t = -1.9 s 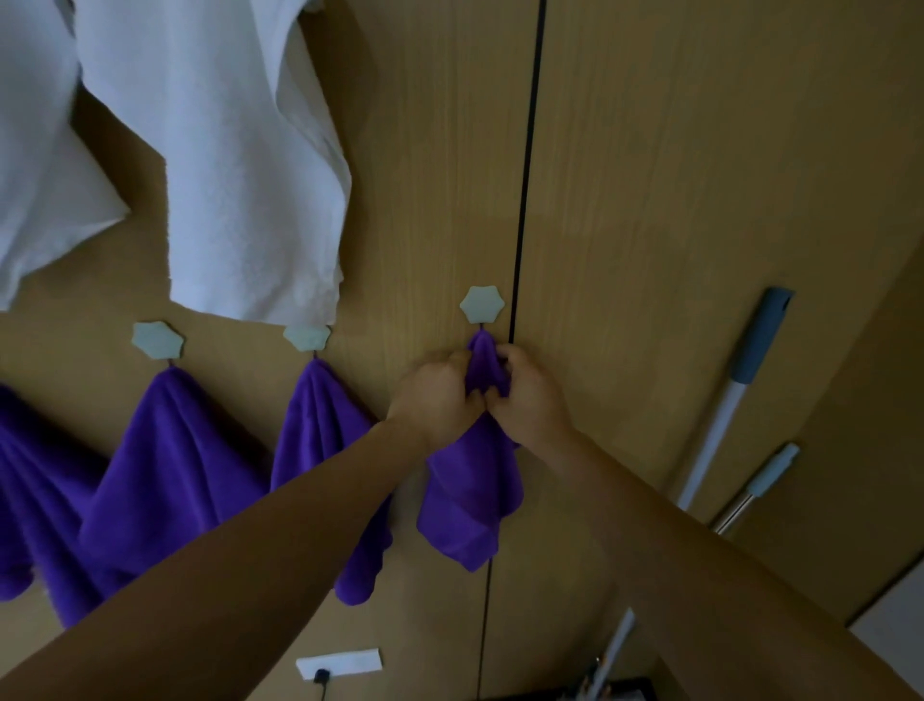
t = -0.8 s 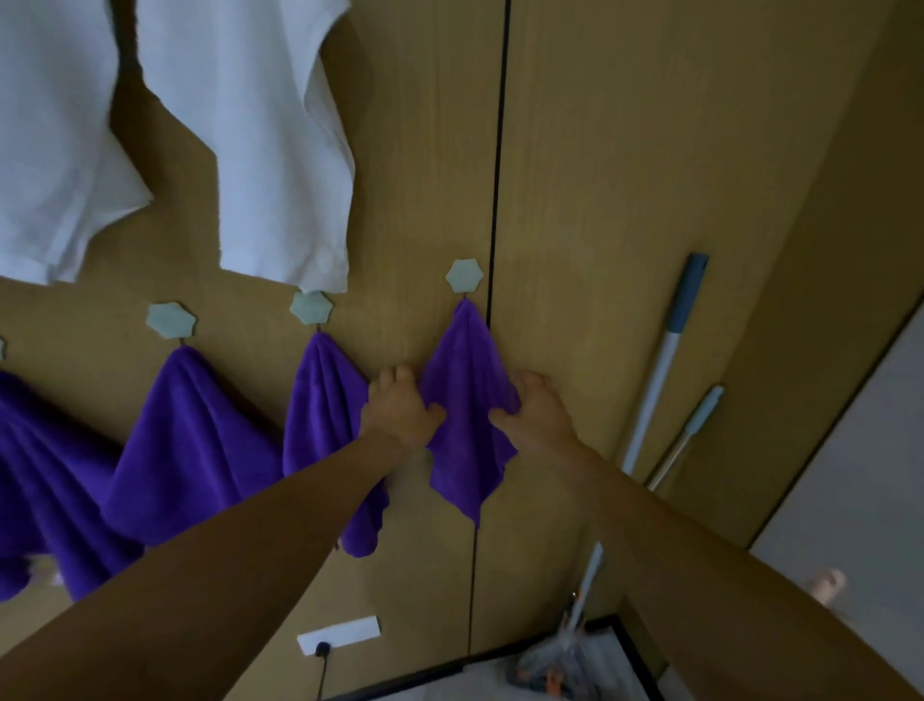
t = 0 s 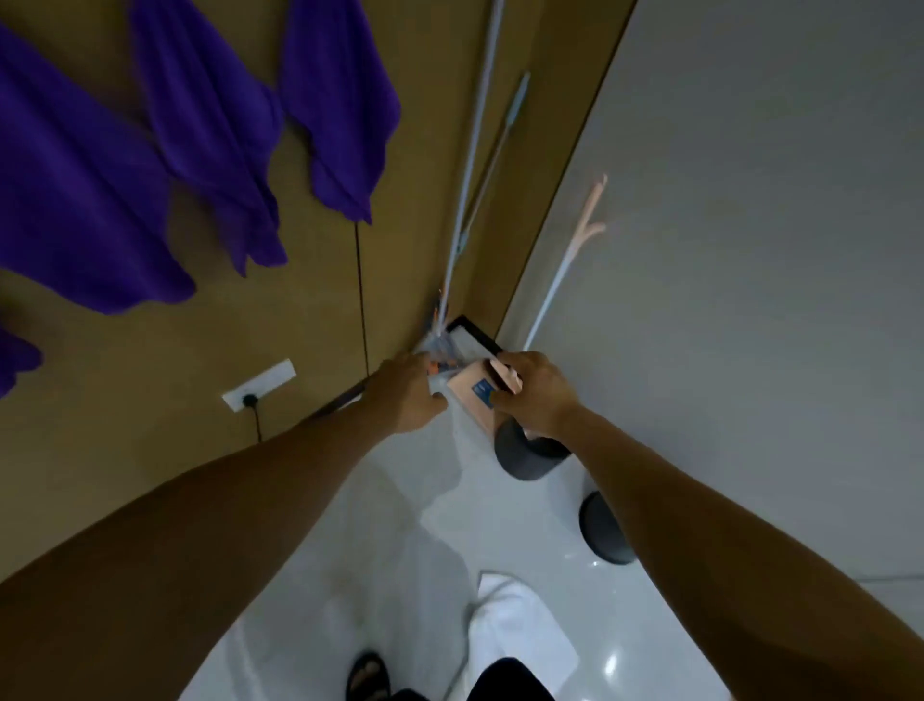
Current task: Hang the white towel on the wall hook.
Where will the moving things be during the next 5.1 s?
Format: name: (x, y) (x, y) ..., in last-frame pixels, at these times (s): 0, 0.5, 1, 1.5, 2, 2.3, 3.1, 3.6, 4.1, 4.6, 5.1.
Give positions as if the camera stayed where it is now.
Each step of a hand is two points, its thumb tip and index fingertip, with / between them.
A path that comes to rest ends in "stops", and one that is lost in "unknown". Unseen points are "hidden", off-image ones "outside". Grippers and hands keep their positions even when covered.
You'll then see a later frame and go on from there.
white towel: (517, 629) (517, 629) (517, 629) (516, 654) (572, 649) (605, 578) (554, 429) (578, 373) (602, 318) (595, 261) (538, 232)
left hand: (444, 397)/(425, 361) (557, 599)/(538, 557) (511, 686)/(502, 661) (490, 680)/(484, 655) (570, 631)/(564, 637) (618, 543)/(617, 553) (749, 207)/(735, 255) (874, 35)/(859, 71) (722, 40)/(705, 62) (641, 262)/(589, 332) outside
right hand: (490, 394)/(499, 362) (599, 610)/(601, 576) outside/(542, 687) (509, 691)/(509, 693) (577, 603)/(579, 605) (644, 525)/(648, 525) (656, 481)/(648, 459) (677, 345)/(676, 307) (767, 228)/(699, 213) outside/(716, 47) (773, 42)/(729, 60)

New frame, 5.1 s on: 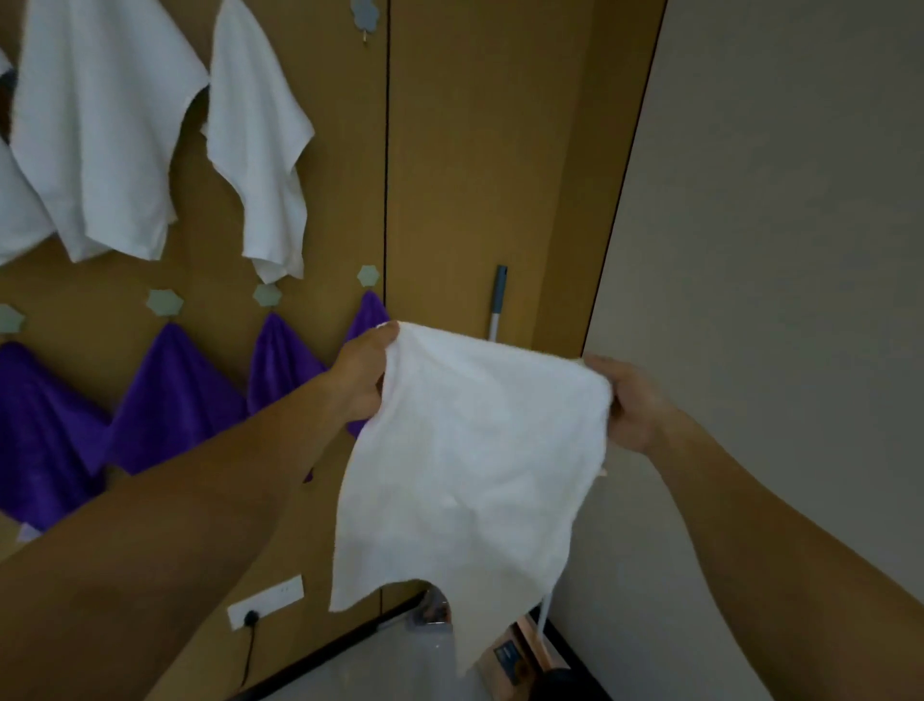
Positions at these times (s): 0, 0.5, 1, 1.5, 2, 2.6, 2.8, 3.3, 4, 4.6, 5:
white towel: (474, 470) (472, 506) (551, 467) (475, 414) (458, 454) (425, 435) (425, 453) (440, 465) (446, 436) (449, 407) (432, 373)
left hand: (403, 325)/(415, 340) (380, 374)/(386, 368) (431, 446)/(420, 449) (439, 430)/(431, 449) (330, 331)/(342, 339) (311, 341)/(309, 335) (308, 340)/(308, 334) (331, 369)/(333, 370) (344, 313)/(344, 324) (348, 279)/(348, 274) (351, 255)/(361, 266)
right hand: (579, 363)/(557, 371) (534, 426)/(527, 429) (516, 332)/(502, 339) (553, 262)/(520, 273) (535, 342)/(530, 350) (528, 356)/(532, 348) (528, 361)/(536, 357) (530, 361)/(536, 370) (546, 302)/(564, 349) (525, 295)/(524, 310) (500, 260)/(490, 255)

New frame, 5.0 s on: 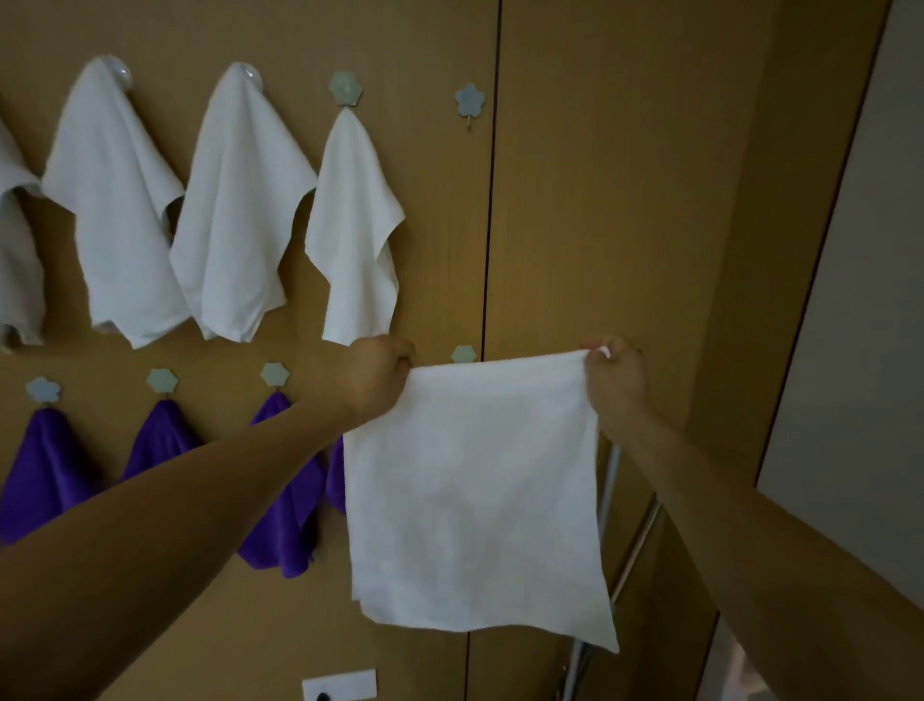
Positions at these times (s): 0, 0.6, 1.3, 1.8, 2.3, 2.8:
white towel: (479, 494) (454, 395) (487, 264) (473, 255) (461, 257) (468, 263)
left hand: (395, 344)/(411, 355) (447, 275)/(442, 289) (467, 122)/(456, 137) (449, 123)/(439, 136) (461, 139)/(451, 138) (456, 140)/(460, 143)
right hand: (593, 352)/(579, 345) (507, 285)/(524, 290) (489, 128)/(510, 139) (481, 123)/(493, 126) (481, 136)/(481, 154) (482, 149)/(476, 149)

